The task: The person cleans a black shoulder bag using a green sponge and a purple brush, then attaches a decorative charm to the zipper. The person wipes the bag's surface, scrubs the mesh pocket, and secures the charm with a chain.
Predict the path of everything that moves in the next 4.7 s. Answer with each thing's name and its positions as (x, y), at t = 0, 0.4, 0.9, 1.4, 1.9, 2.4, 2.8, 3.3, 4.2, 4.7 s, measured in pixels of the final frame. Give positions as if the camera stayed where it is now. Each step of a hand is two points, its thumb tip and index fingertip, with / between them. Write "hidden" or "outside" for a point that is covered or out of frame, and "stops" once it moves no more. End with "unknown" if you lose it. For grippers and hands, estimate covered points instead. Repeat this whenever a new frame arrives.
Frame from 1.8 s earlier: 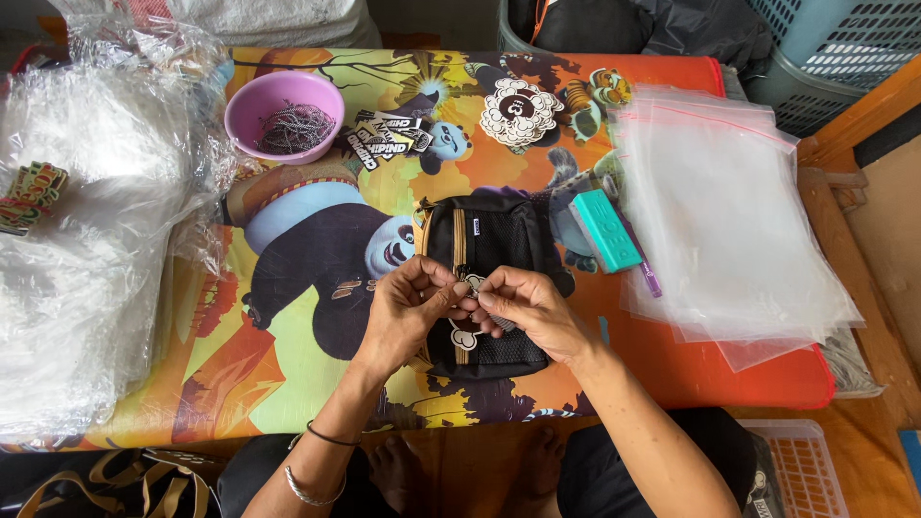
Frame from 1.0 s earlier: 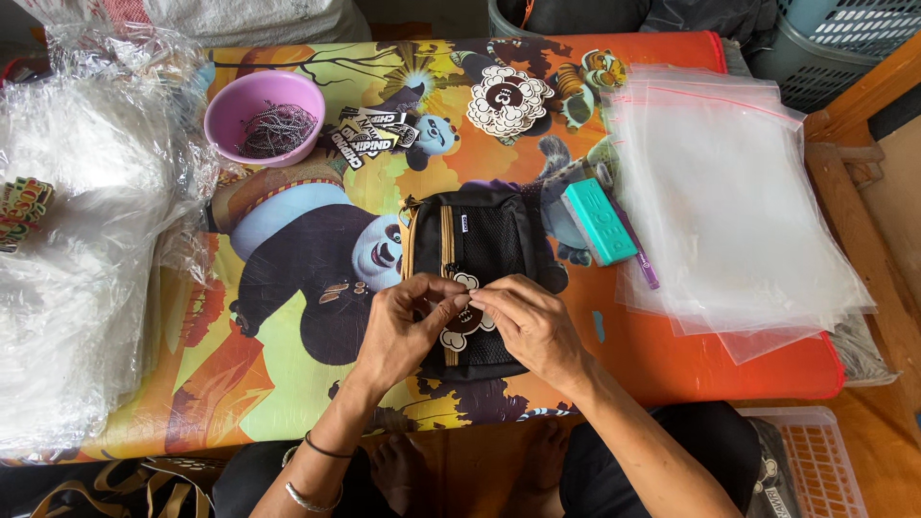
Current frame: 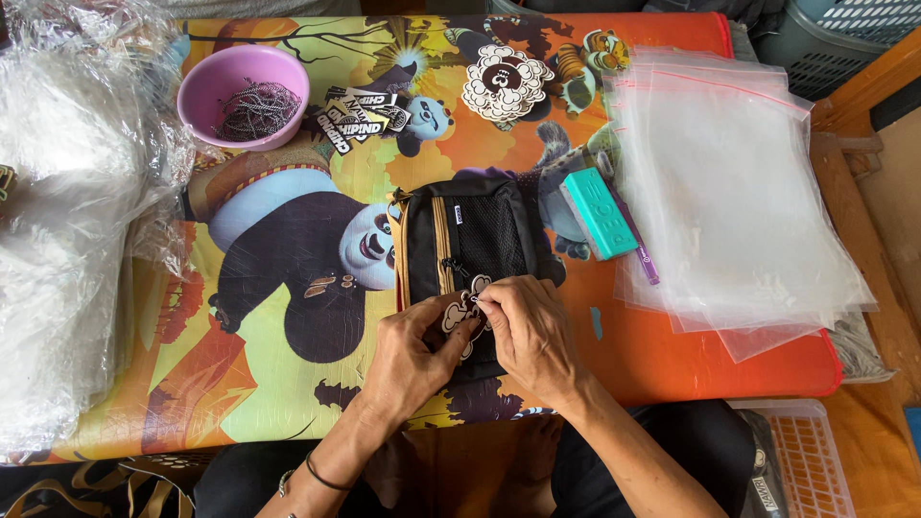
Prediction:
skull-and-crossbones charm: (468, 311) (466, 311) (468, 311) (469, 310) (474, 313) (472, 314) (468, 317) (468, 307) (452, 314) (445, 317)
left hand: (468, 321)/(466, 304) (469, 327)/(469, 291) (471, 328)/(477, 289) (477, 331)/(477, 286) (458, 308)/(479, 299) (462, 309)/(474, 312) (432, 297)/(444, 299) (469, 311)/(470, 311) (442, 293)/(433, 292) (427, 288)/(417, 288)
right hand: (482, 302)/(485, 304) (478, 304)/(481, 305) (480, 305)/(480, 306) (481, 302)/(480, 304) (484, 306)/(482, 308) (477, 310)/(475, 311) (484, 308)/(478, 310) (480, 310)/(475, 310) (484, 320)/(482, 320) (487, 327)/(484, 331)

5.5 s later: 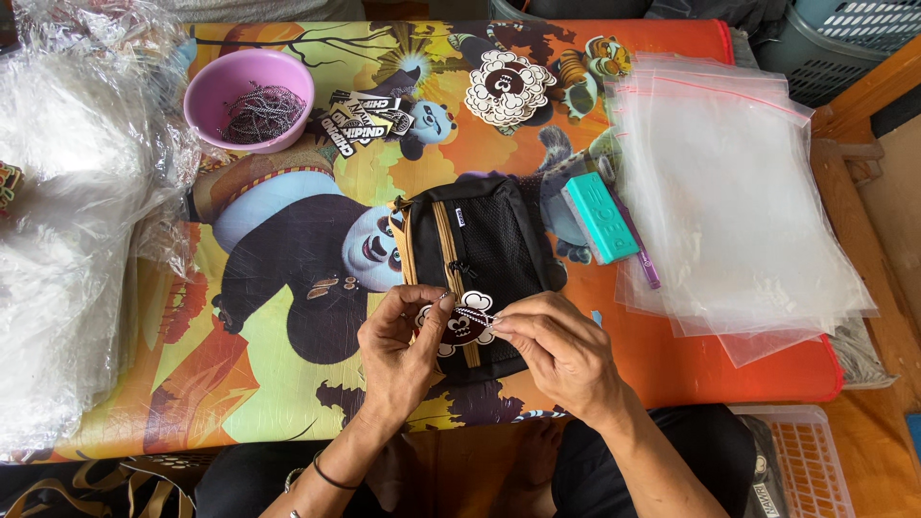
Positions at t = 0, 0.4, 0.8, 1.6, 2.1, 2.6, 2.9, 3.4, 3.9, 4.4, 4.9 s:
skull-and-crossbones charm: (459, 324) (462, 326) (465, 323) (478, 322) (467, 324) (466, 328) (470, 329) (495, 338) (498, 315) (483, 318) (545, 266)
small metal ball chain: (473, 314) (465, 325) (465, 320) (483, 324) (487, 332) (489, 333) (494, 327) (469, 327) (445, 296) (462, 312) (528, 255)
left hand: (451, 301)/(449, 298) (450, 303)/(447, 305) (442, 308)/(436, 310) (469, 338)/(473, 338) (479, 343)/(473, 316) (476, 347)/(469, 317) (481, 349)/(480, 328) (459, 346)/(448, 319) (431, 307)/(411, 281) (451, 313)/(437, 284) (463, 301)/(448, 269)
right hand: (503, 326)/(497, 328) (487, 328)/(480, 335) (486, 319)/(480, 324) (503, 332)/(501, 332) (500, 339)/(499, 334) (489, 356)/(500, 331) (500, 338)/(505, 313) (494, 336)/(478, 297) (506, 315)/(506, 282) (477, 333)/(479, 318) (536, 278)/(544, 271)

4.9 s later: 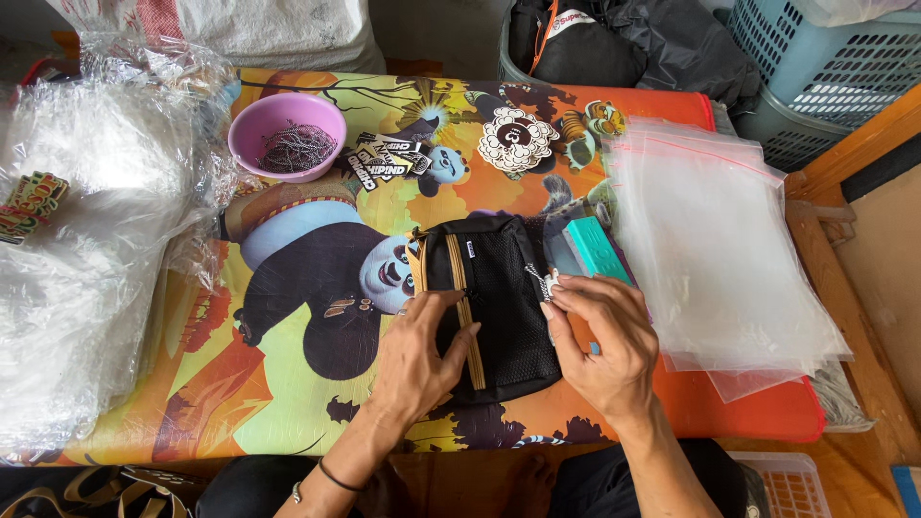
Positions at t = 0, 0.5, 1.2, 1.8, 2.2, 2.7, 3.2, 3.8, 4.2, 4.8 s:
black shoulder bag with tan zippers: (486, 308) (486, 308) (486, 308) (486, 308) (486, 308) (483, 306) (492, 336) (494, 345) stops
skull-and-crossbones charm: (553, 289) (528, 345) (523, 368) (524, 369) (526, 372) (527, 364) (530, 397) (522, 371) stops
small metal ball chain: (538, 279) (496, 327) (503, 331) (497, 325) (493, 326) (509, 302) (504, 334) (486, 322) stops
left hand: (474, 321)/(461, 291) (495, 336)/(504, 313) (498, 338)/(500, 322) (486, 316)/(492, 309) (487, 317)/(495, 308) (456, 297)/(469, 294) (462, 318)/(473, 310) (467, 321)/(476, 308) stops
right hand: (544, 300)/(552, 293) (505, 337)/(499, 323) (509, 335)/(512, 318) (501, 335)/(497, 332) (500, 327)/(498, 328) (516, 306)/(514, 307) (516, 335)/(513, 340) (501, 326)/(497, 325) (501, 323)/(495, 321) (498, 319)/(490, 319)

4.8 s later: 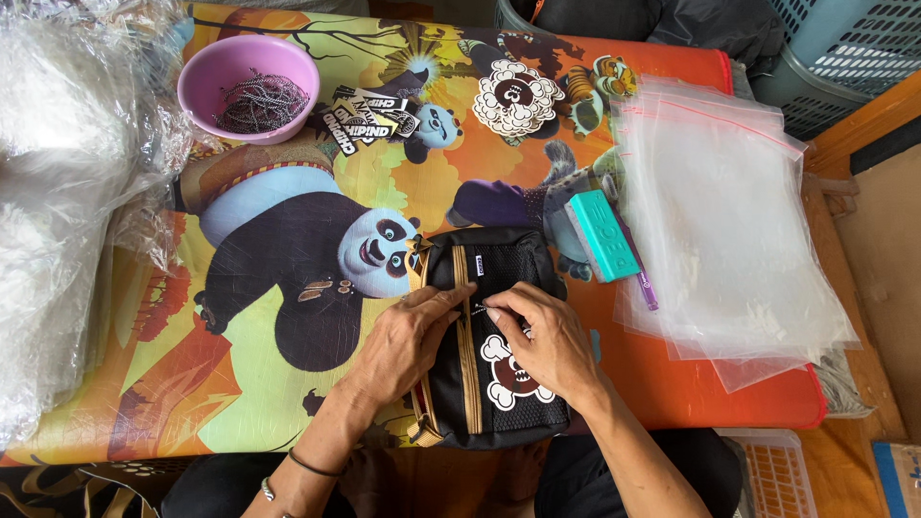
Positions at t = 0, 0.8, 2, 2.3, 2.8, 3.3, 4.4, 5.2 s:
small metal ball chain: (482, 308) (480, 304) (469, 312) stops
left hand: (454, 307)/(471, 288) (454, 318)/(468, 307) (455, 306)/(466, 298) stops
right hand: (493, 308)/(485, 308) (491, 311)/(490, 312) (478, 317)/(477, 320) (477, 317)/(477, 320) (474, 317)/(472, 320) stops

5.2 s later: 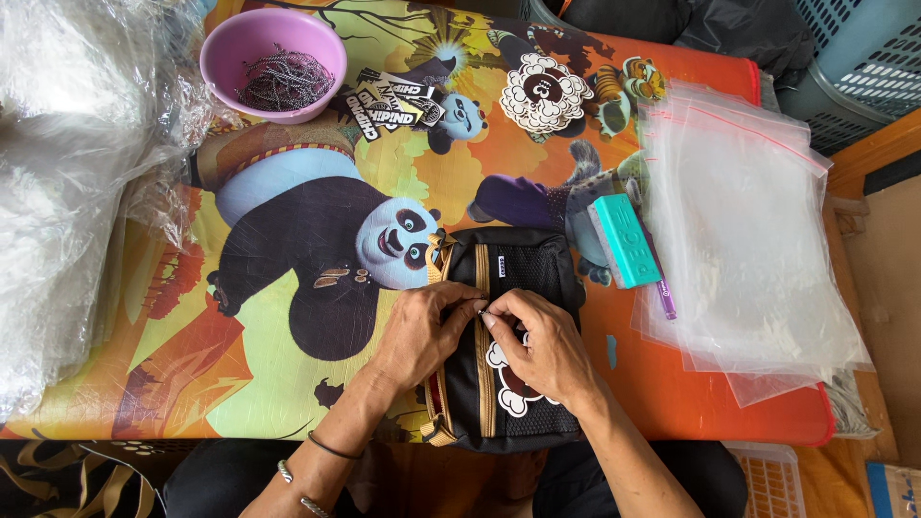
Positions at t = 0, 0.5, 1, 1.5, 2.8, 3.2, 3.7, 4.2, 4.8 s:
right hand: (489, 317)/(489, 320) (486, 318)/(484, 324) (486, 319)/(488, 323) (491, 312)/(496, 317) (492, 312)/(495, 317) (498, 315)/(500, 318) (501, 312)/(504, 317) stops

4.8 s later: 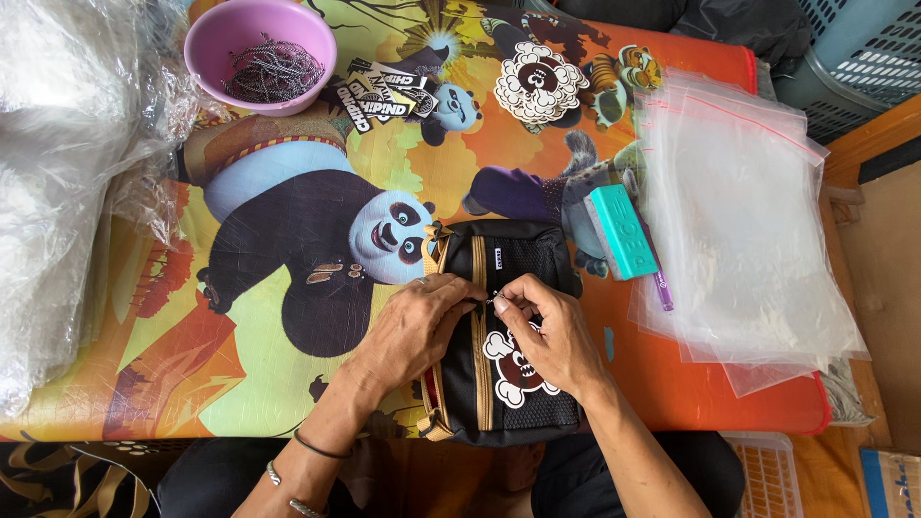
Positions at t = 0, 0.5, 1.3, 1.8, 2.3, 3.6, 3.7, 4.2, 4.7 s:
black shoulder bag with tan zippers: (502, 331) (502, 337) (505, 346) (506, 346) (511, 359) (503, 357) stops
small metal ball chain: (492, 298) (499, 298) (491, 314) (497, 319) (514, 306) (486, 343) stops
left hand: (471, 301)/(486, 298) (479, 308)/(484, 305) (483, 309)/(486, 306) (482, 312)/(483, 309) (481, 332)/(488, 333) stops
right hand: (499, 302)/(501, 306) (504, 296)/(503, 302) (495, 319)/(497, 325) (506, 321)/(505, 323) (523, 302)/(518, 307) (493, 344)/(490, 343) stops

